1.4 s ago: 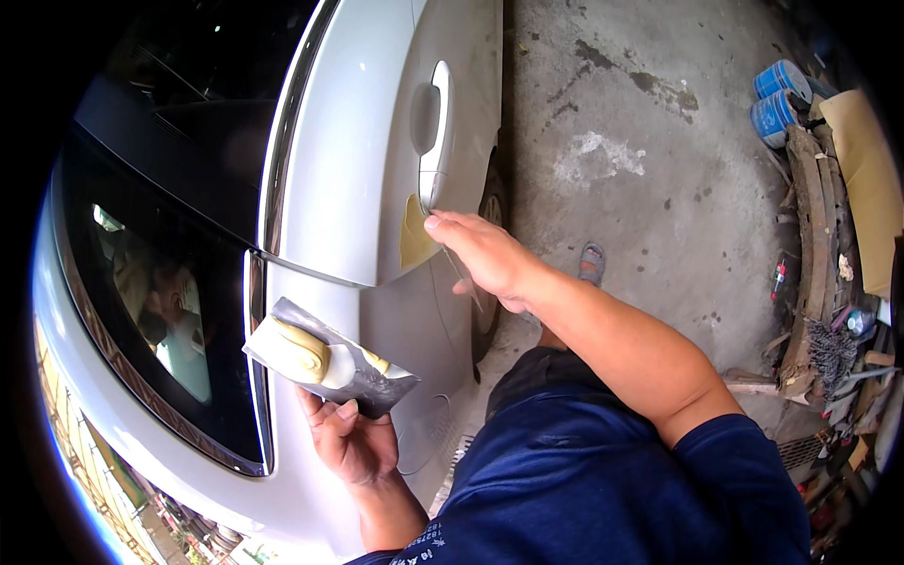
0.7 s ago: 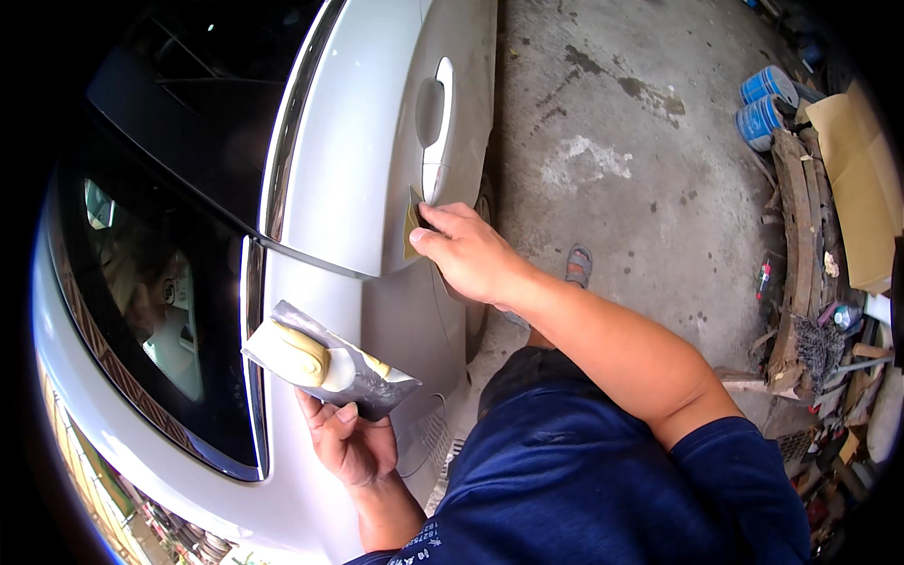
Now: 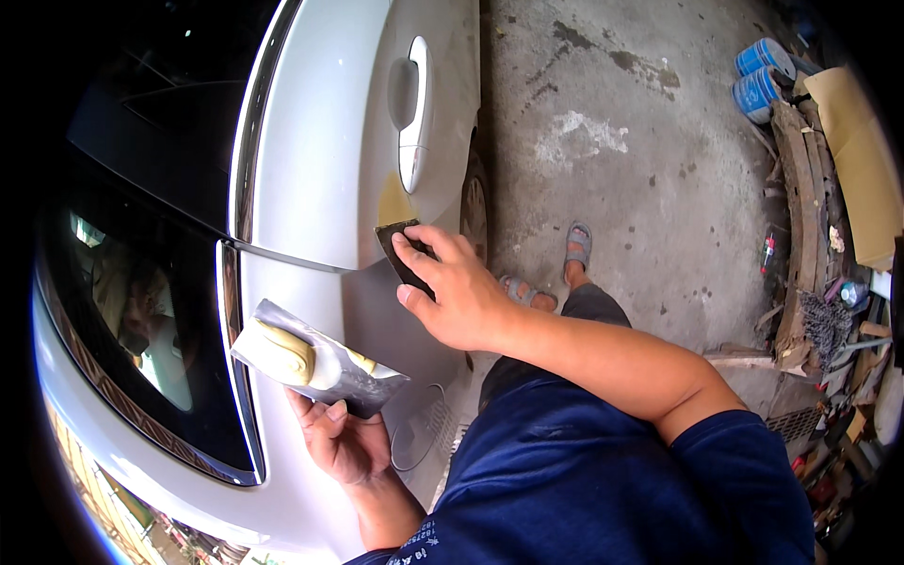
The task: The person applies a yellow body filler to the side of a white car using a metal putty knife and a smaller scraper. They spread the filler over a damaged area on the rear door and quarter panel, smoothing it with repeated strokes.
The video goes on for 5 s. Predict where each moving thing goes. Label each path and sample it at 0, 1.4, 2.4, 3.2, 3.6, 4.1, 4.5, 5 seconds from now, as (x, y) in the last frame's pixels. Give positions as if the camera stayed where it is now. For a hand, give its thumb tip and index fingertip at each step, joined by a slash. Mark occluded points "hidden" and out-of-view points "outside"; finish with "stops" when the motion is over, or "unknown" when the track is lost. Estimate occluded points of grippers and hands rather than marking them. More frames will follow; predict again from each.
wide metal putty knife with yellow filler: (321, 362) (325, 363) (315, 323) (309, 359) (307, 362) (303, 362) (312, 351) (311, 350)
small dark metal scraper: (405, 254) (405, 253) (425, 319) (412, 213) (413, 235) (407, 253) (424, 283) (434, 238)
left hand: (336, 412)/(289, 355) (342, 414)/(294, 354) (357, 381)/(300, 331) (343, 407)/(280, 361) (343, 410)/(280, 361) (335, 410)/(272, 363) (340, 403)/(283, 347) (336, 409)/(278, 348)
right hand: (407, 293)/(402, 241) (412, 294)/(398, 243) (459, 363)/(429, 325) (407, 214)/(417, 201) (394, 215)/(414, 202) (408, 288)/(410, 239) (439, 330)/(421, 276) (443, 270)/(437, 217)

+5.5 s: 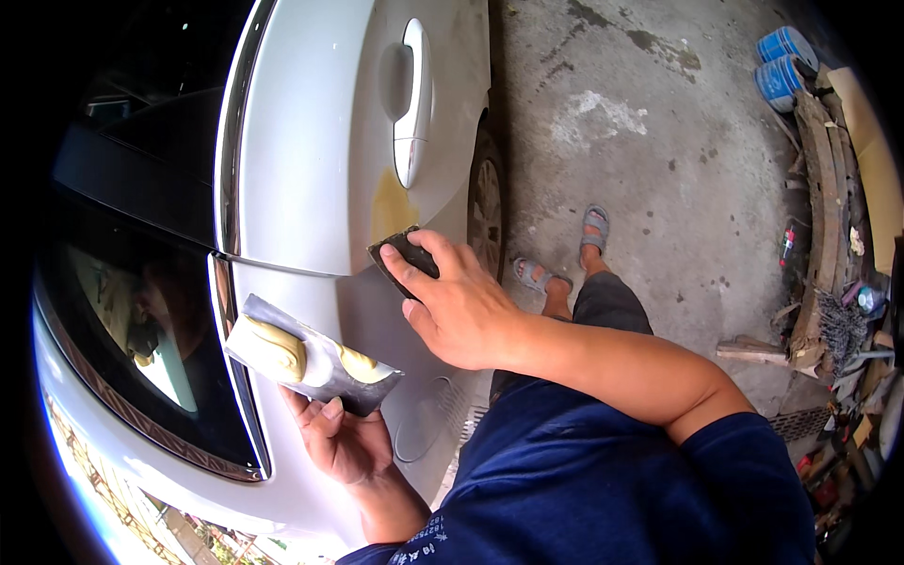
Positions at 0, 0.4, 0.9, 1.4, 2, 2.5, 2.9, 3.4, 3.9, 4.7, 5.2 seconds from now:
wide metal putty knife with yellow filler: (314, 357) (321, 347) (316, 357) (316, 359) (327, 356) (343, 338) (324, 348) (322, 350) (328, 348) (344, 342) (335, 340)
small dark metal scraper: (403, 258) (424, 379) (397, 223) (405, 237) (431, 246) (450, 325) (397, 219) (378, 210) (399, 233) (447, 270) (455, 227)
left hand: (334, 409)/(283, 354) (346, 406)/(300, 342) (339, 414)/(287, 354) (338, 412)/(288, 357) (348, 408)/(296, 352) (356, 391)/(312, 328) (347, 405)/(294, 344) (344, 406)/(293, 347) (348, 402)/(299, 344) (360, 395)/(313, 332) (354, 397)/(302, 336)
right hand: (414, 305)/(396, 252) (467, 390)/(419, 344) (427, 264)/(387, 232) (428, 278)/(394, 244) (448, 283)/(420, 251) (486, 367)/(446, 338) (423, 268)/(409, 208) (396, 260)/(392, 200) (416, 281)/(409, 226) (470, 326)/(447, 270) (461, 257)/(455, 215)

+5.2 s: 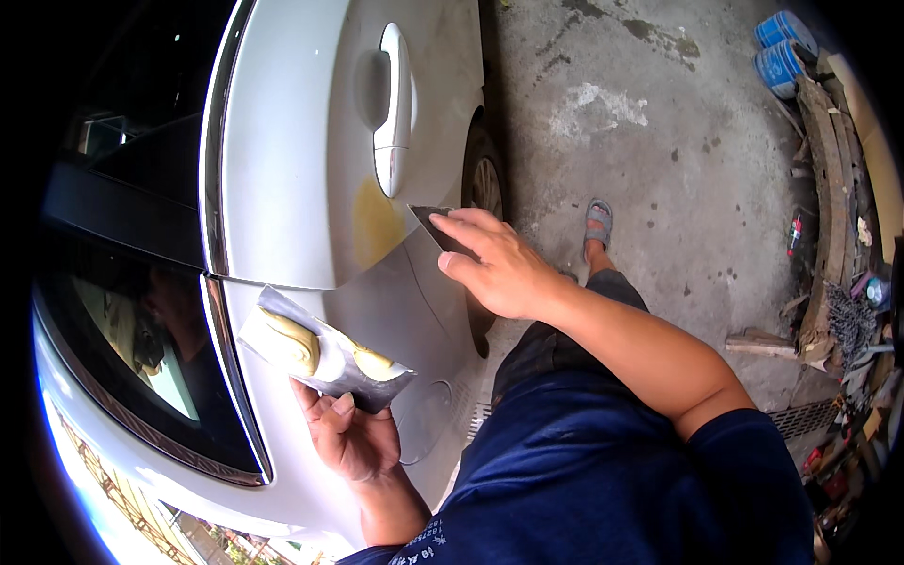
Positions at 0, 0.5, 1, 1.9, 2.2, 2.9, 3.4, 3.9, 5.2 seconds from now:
wide metal putty knife with yellow filler: (326, 350) (328, 350) (331, 349) (334, 351) (331, 348) (320, 366) (319, 361) (330, 341) (752, 35)
small dark metal scraper: (442, 233) (416, 224) (439, 218) (424, 229) (440, 248) (390, 260) (442, 240) (490, 279) hidden
right hand: (448, 263)/(443, 220) (415, 246)/(423, 214) (433, 254)/(434, 207) (446, 267)/(419, 228) (461, 289)/(432, 249) (425, 292)/(383, 265) (462, 272)/(434, 241) (544, 318)/(497, 269) unknown

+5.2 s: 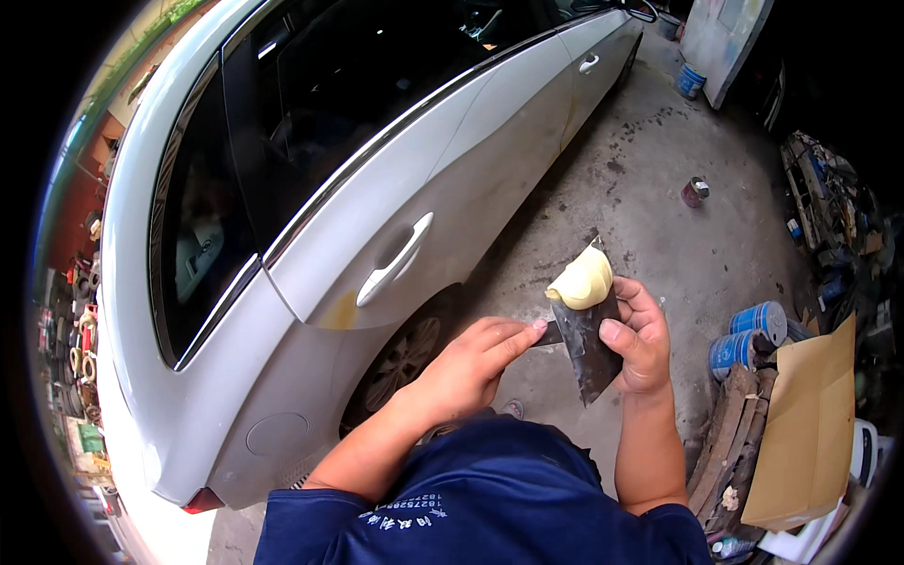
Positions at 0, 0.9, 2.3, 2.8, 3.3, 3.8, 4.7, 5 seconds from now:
wide metal putty knife with yellow filler: (547, 333) (475, 239) (457, 381) (458, 375) (461, 369) (460, 373) (467, 238) (462, 304)
small dark metal scraper: (588, 339) (519, 211) (439, 208) (444, 195) (443, 196) (443, 206) (521, 229) (534, 174)
left hand: (509, 351)/(532, 314) (470, 259)/(464, 229) (457, 401)/(448, 387) (458, 391)/(450, 377) (460, 383)/(454, 371) (460, 390)/(450, 376) (502, 278)/(486, 265) (498, 326)/(487, 319)
right hand: (606, 320)/(605, 280) (532, 257)/(522, 222) (447, 233)/(436, 206) (452, 221)/(443, 195) (449, 221)/(440, 196) (450, 231)/(439, 207) (553, 245)/(529, 231) (554, 168)/(526, 169)

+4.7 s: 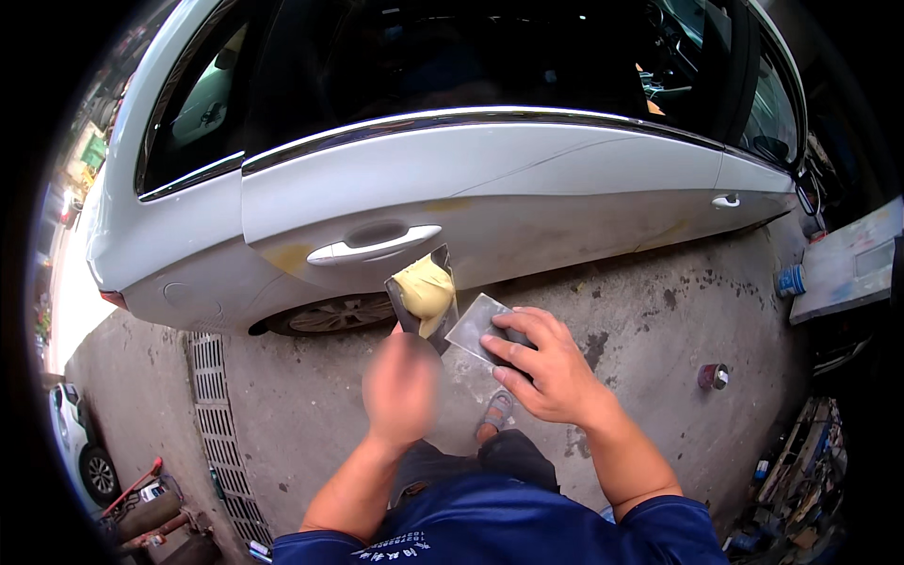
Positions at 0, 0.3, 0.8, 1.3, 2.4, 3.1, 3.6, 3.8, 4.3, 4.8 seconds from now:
wide metal putty knife with yellow filler: (425, 297) (375, 347) (447, 384) (491, 369) (494, 366) (499, 366) (500, 363) (497, 357) (485, 339) (466, 341)
small dark metal scraper: (486, 332) (550, 291) (459, 176) (401, 200) (393, 216) (396, 214) (412, 207) (421, 202) (480, 312) (492, 293)
left hand: (422, 363)/(417, 339) (391, 393)/(386, 380) (459, 403)/(440, 383) (501, 388)/(488, 370) (504, 385)/(490, 366) stops
right hand: (502, 374)/(491, 342) (574, 306)/(549, 278) (497, 184)/(459, 194) (430, 200)/(410, 211) (423, 215)/(400, 222) (429, 216)/(407, 221) (442, 209)/(422, 213) (451, 206)/(430, 210) (512, 321)/(475, 322) (521, 306)/(493, 304)

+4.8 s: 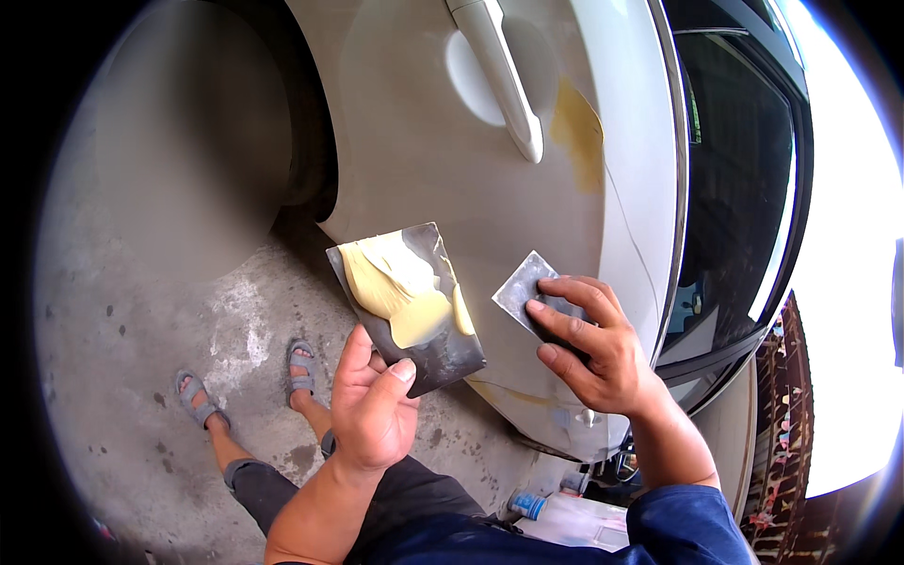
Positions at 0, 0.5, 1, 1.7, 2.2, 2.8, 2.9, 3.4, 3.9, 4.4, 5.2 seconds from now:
wide metal putty knife with yellow filler: (408, 308) (331, 296) (343, 318) (355, 319) (360, 322) (431, 322) (425, 324) (396, 325) (402, 324) (409, 325) (398, 320)
small dark metal scraper: (540, 299) (560, 244) (602, 120) (601, 147) (617, 183) (527, 382) (535, 340) (614, 109) (619, 144) (637, 207) (642, 79)
left hand: (405, 370)/(397, 297) (353, 373)/(330, 309) (350, 378)/(327, 321) (358, 377)/(340, 324) (360, 376)/(341, 322) (423, 384)/(414, 306) (414, 390)/(403, 304) (391, 384)/(374, 312) (394, 380)/(376, 314) (404, 380)/(390, 312) (393, 386)/(376, 304)
right hand: (548, 350)/(530, 313) (576, 301)/(554, 261) (609, 166)/(578, 128) (614, 196)/(584, 155) (627, 228)/(600, 191) (548, 423)/(522, 375) (557, 383)/(534, 342) (621, 150)/(586, 111) (634, 189)/(601, 148) (643, 249)/(621, 210) (665, 126)/(612, 85)

